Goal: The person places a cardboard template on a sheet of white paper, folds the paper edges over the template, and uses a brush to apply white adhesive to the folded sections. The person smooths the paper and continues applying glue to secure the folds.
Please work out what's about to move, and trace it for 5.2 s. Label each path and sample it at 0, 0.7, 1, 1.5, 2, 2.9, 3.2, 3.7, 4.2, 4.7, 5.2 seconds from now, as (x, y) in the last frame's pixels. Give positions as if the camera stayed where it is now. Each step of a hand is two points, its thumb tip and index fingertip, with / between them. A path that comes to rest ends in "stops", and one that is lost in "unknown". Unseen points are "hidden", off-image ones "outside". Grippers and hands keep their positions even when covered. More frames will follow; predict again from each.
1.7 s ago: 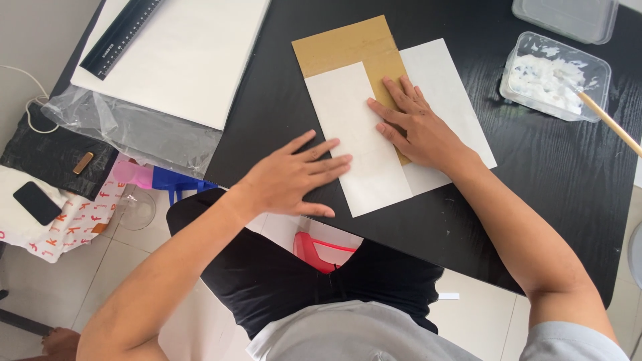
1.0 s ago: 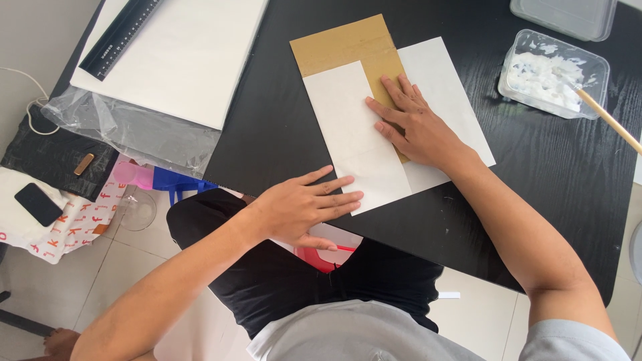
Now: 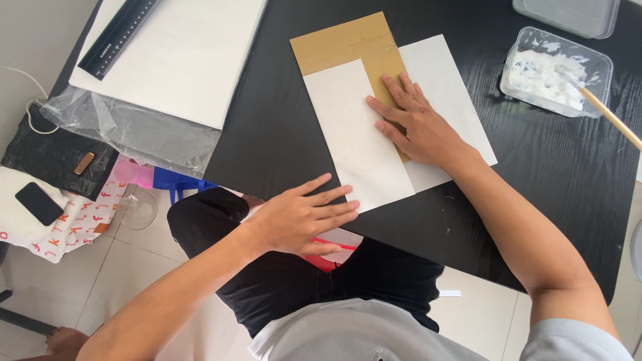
left hand: (344, 250)/(358, 216) (339, 230)/(350, 196) (346, 231)/(354, 199) (345, 164)/(352, 141) (350, 140)/(369, 123) (348, 138)/(366, 122) (348, 139)/(367, 122) (348, 139)/(366, 122) (350, 141)/(367, 124) (352, 142)/(363, 106) (350, 143)/(368, 114)
right hand: (374, 124)/(367, 104) (374, 125)/(367, 104) (373, 125)/(366, 106) (369, 128)/(362, 107) (370, 128)/(363, 107) (429, 100)/(452, 61) (428, 99)/(443, 59) (437, 99)/(451, 101) (381, 138)/(390, 136) (363, 157)/(383, 144) (364, 150)/(381, 152)

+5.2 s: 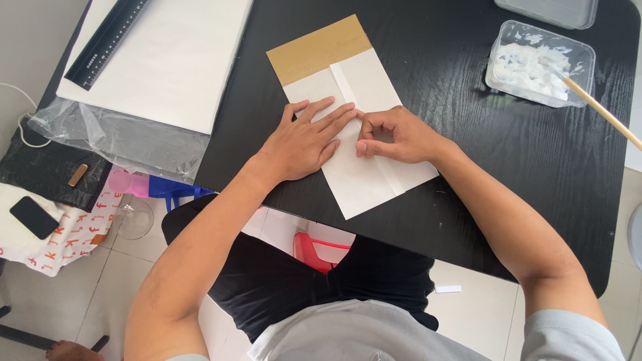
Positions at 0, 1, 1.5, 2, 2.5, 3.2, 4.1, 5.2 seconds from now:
white paper sheet: (360, 132) (362, 130) (360, 131) (359, 131) (358, 132) (357, 130) (344, 142) (356, 164)
brown cardboard template: (322, 50) (322, 50) (322, 50) (322, 50) (322, 50) (322, 50) (293, 70) (320, 100)
left hand: (338, 142)/(355, 112) (337, 139)/(352, 113) (337, 140)/(351, 113) (335, 142)/(351, 116) (334, 143)/(351, 116) (336, 140)/(351, 114) (322, 156)/(332, 128) (322, 160)/(323, 134)
right hand: (351, 148)/(368, 150) (379, 95)/(375, 67) (378, 113)/(376, 76) (394, 173)/(400, 134) (413, 155)/(410, 123) (430, 175)/(421, 151) (408, 197)/(410, 174) (587, 122)/(584, 131)

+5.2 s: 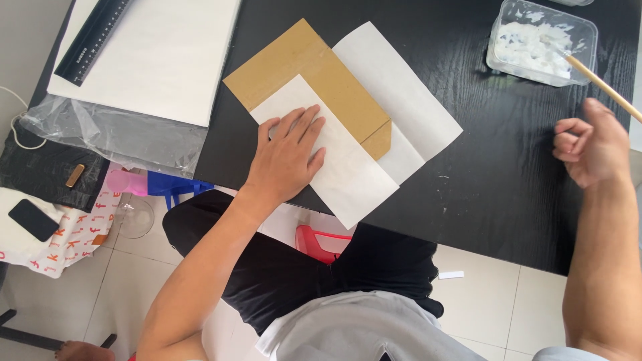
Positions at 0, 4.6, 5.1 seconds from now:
brown cardboard template: (317, 86) (305, 82) (301, 82)
left hand: (322, 148)/(322, 121) (366, 87)/(361, 91) (372, 80)/(366, 86)

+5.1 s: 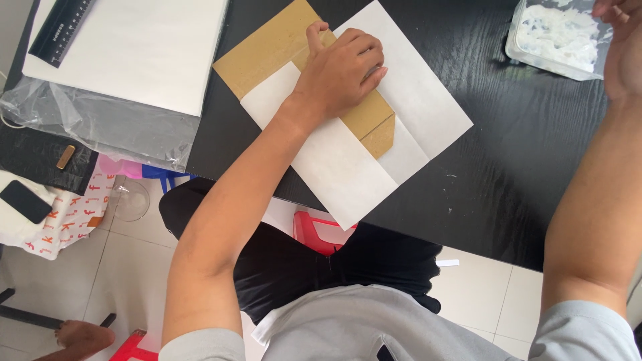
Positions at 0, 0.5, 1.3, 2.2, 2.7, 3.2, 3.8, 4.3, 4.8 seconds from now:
wooden glue brush: hidden (576, 57) (576, 122) (575, 123) (576, 122) (575, 121) (569, 120) (570, 120) (564, 119)
right hand: outside/(608, 20) (639, 70)/(618, 66) (613, 116)/(603, 113) (603, 115)/(600, 114) (601, 115)/(600, 113) (605, 114)/(600, 112) (609, 118)/(595, 115) (612, 117)/(590, 121) unknown

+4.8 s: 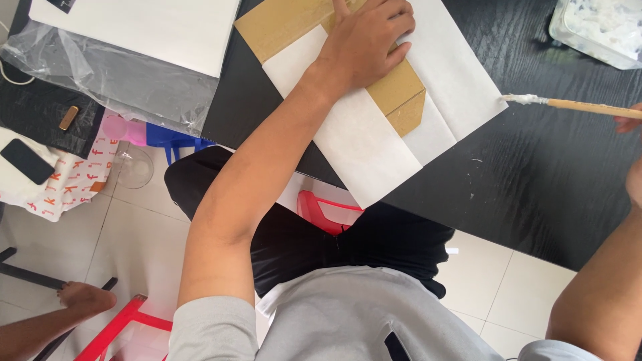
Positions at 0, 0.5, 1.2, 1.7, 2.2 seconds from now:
wooden glue brush: (600, 109) (594, 108) (590, 78) (585, 48) (602, 7)
left hand: (404, 39)/(401, 36) (405, 41)/(404, 33) (405, 41)/(397, 39) (411, 41)/(408, 22) (408, 39)/(408, 18)

